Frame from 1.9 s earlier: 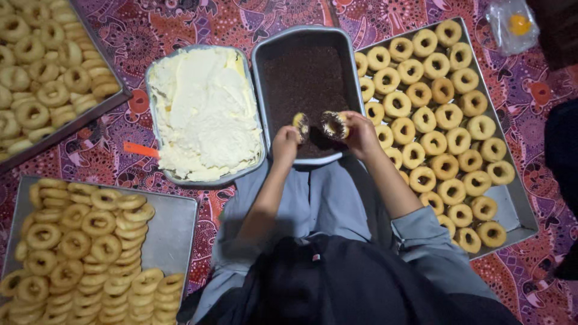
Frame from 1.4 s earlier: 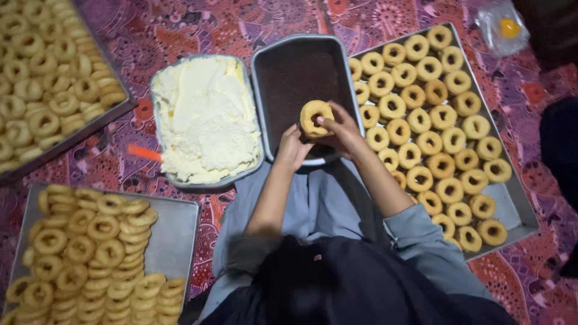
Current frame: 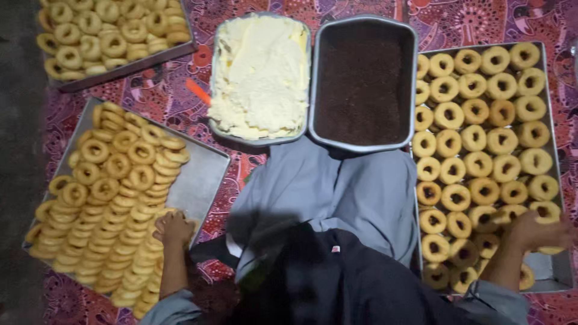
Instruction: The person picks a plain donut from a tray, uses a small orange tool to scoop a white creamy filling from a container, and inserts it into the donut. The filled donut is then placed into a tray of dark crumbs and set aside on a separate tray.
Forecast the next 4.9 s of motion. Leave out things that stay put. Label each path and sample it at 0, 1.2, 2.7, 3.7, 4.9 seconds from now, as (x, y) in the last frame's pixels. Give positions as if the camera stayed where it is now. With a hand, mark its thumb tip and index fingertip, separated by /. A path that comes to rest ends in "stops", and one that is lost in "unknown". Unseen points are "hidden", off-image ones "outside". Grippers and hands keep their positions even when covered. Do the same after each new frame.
golden ring donut: hidden (255, 168) (296, 160) (256, 163) (268, 138)
golden ring donut: hidden (256, 177) (266, 167) (255, 171) (264, 152)
left hand: (192, 220)/(182, 213) (244, 171)/(263, 160) (252, 167)/(262, 162) (241, 170)/(253, 158) (250, 156)/(260, 144)
right hand: (544, 210)/outside (262, 194)/(257, 170) (318, 155)/(300, 143) (262, 182)/(258, 169) (271, 155)/(266, 144)

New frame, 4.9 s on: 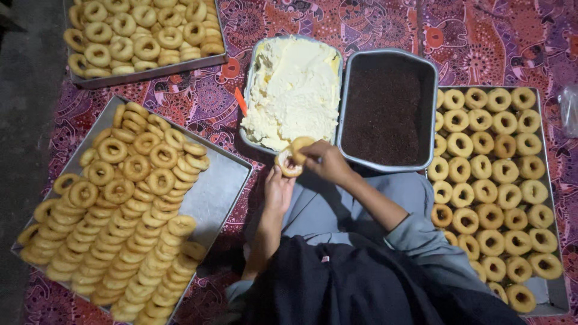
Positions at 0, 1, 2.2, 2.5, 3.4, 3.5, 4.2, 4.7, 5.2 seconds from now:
golden ring donut: (303, 149) (378, 135) (452, 107) outside outside outside outside stops
golden ring donut: (289, 163) (332, 160) (383, 131) (465, 197) hidden hidden hidden hidden hidden
left hand: (277, 166)/(285, 156) (321, 158)/(330, 150) (373, 124)/(380, 120) (364, 135)/(361, 116) (241, 174)/(233, 164) (235, 176)/(226, 167) (208, 220)/(196, 209) (198, 214)/(184, 212) (203, 212)/(188, 216)
right hand: (305, 165)/(300, 154) (349, 152)/(348, 142) (404, 124)/(411, 115) (470, 202)/(481, 196) (542, 271)/(546, 278) (542, 273)/(550, 281) (520, 270)/(541, 273) (495, 309)/(506, 316) (492, 299)/(503, 304)

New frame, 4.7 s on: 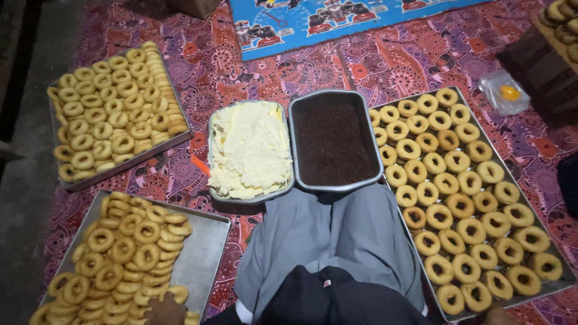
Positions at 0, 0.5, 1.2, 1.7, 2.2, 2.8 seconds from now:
golden ring donut: hidden hidden (265, 233) (304, 216) (277, 219) (241, 171)
golden ring donut: hidden hidden (251, 230) (285, 231) (285, 229) (245, 211)
left hand: (178, 288)/(164, 290) (182, 285)/(169, 293) (248, 235)/(256, 227) (267, 229)/(283, 221) (268, 221)/(271, 210) (223, 215)/(242, 203)
right hand: (494, 299)/(509, 303) (487, 289)/(501, 291) (342, 216)/(340, 205) (303, 217)/(303, 204) (294, 212)/(289, 204) (246, 188)/(242, 176)

